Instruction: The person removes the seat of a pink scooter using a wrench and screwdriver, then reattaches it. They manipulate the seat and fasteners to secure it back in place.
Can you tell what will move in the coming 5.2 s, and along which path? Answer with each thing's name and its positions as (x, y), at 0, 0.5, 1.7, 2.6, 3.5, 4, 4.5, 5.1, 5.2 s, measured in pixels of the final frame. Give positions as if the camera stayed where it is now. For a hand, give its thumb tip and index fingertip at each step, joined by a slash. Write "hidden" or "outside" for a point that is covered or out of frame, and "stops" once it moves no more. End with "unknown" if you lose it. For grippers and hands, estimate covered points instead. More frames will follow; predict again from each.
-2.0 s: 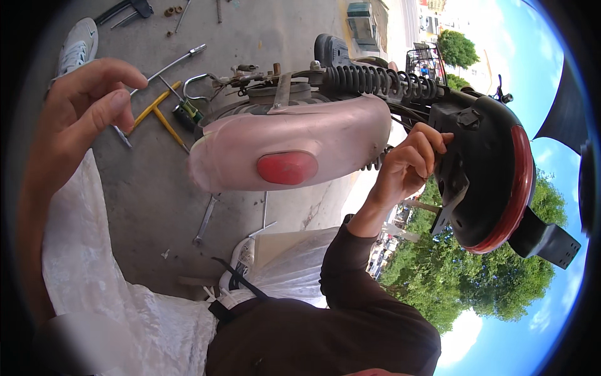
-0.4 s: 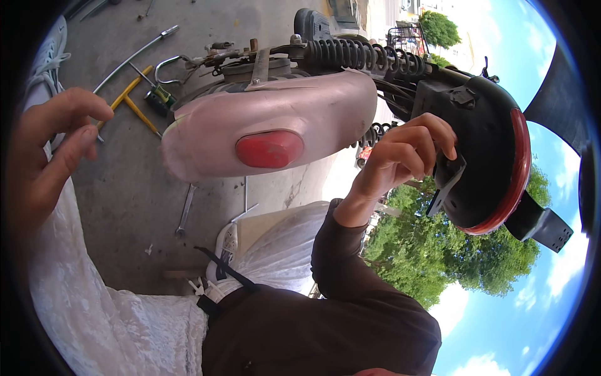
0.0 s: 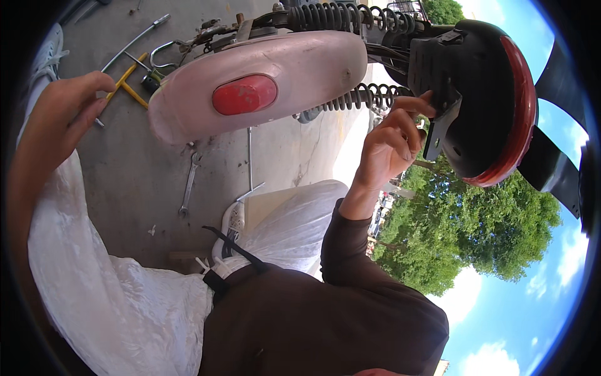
left hand: (89, 108)/(100, 93) (97, 80)/(101, 72) (476, 148)/(505, 130) (502, 122)/(516, 111) (488, 122)/(512, 117) (487, 121)/(512, 115) (488, 118)/(513, 112) (496, 117)/(512, 113) (498, 116)/(512, 111)
right hand: (427, 123)/(434, 89) (432, 142)/(448, 135) (423, 127)/(453, 137) (424, 116)/(444, 141) (421, 113)/(428, 131) (420, 112)/(429, 129) (420, 111)/(428, 127) (420, 108)/(421, 124) (417, 105)/(414, 122)

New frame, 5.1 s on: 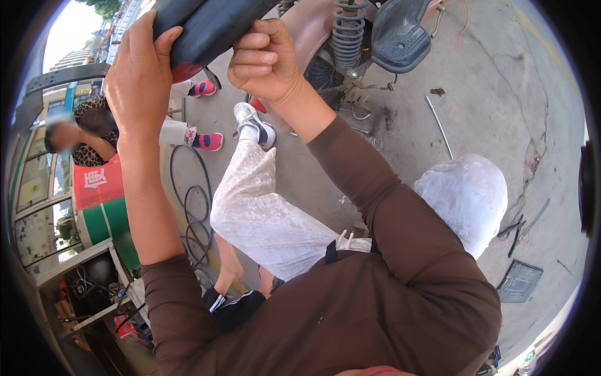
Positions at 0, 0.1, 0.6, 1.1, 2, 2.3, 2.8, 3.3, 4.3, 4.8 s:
green and yellow screwdriver: hidden hidden hidden hidden (333, 96) (317, 102) (288, 113) (281, 159) (285, 63) (267, 48)
left hand: (173, 25)/(157, 12) (172, 23)/(158, 8) (185, 17)/(165, 14) (211, 116)/(215, 110) (313, 100)/(313, 95) (322, 88)/(316, 85) (265, 102)/(265, 97) (258, 106)/(257, 91) (245, 41)/(247, 30) (251, 41)/(255, 29)
right hand: (260, 23)/(265, 27) (265, 20)/(273, 29) (275, 22)/(277, 25) (278, 15)/(300, 25) outside/(291, 6) (284, 5)/(281, 14) (289, 22)/(256, 27) (302, 152)/(298, 123) (296, 80)/(301, 59) (283, 68)/(285, 46)

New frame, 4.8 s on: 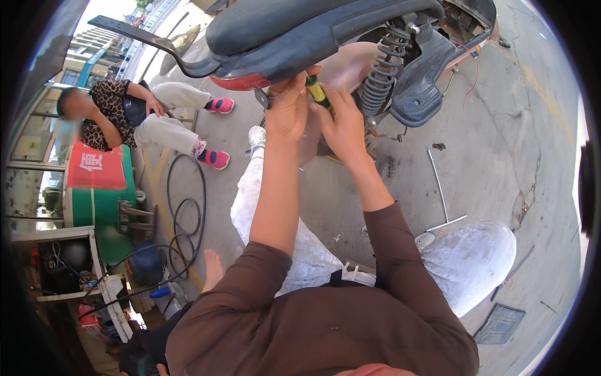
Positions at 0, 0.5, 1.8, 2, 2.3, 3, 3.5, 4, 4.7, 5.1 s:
green and yellow screwdriver: (314, 86) (318, 87) (314, 86) (316, 88) (317, 88) (322, 101) stops
left hand: (299, 75)/(303, 65) (314, 151)/(312, 122) (267, 41)/(251, 14) (267, 43)/(251, 17) (305, 108)/(301, 98) (321, 81)/(330, 79) stops

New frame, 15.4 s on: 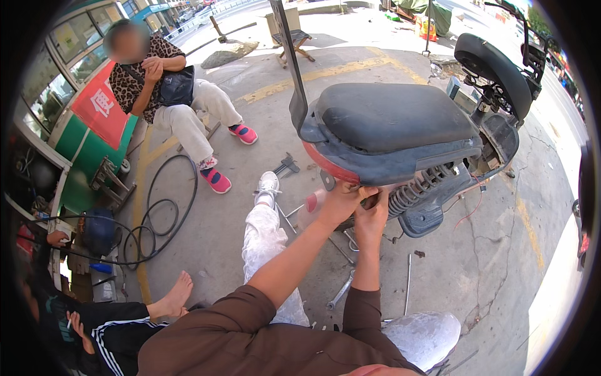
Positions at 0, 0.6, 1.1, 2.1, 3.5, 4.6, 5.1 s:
left hand: (373, 190)/(371, 181) (369, 189)/(372, 179) (367, 189)/(368, 176) (365, 185)/(364, 167) (367, 182)/(369, 169) (366, 197)/(366, 182) (369, 199)/(364, 181)
right hand: (355, 198)/(365, 187) (355, 202)/(365, 192) (354, 200)/(366, 186) (353, 200)/(369, 185) (376, 173)/(374, 175) (370, 176)/(375, 176) (368, 173)/(374, 168)

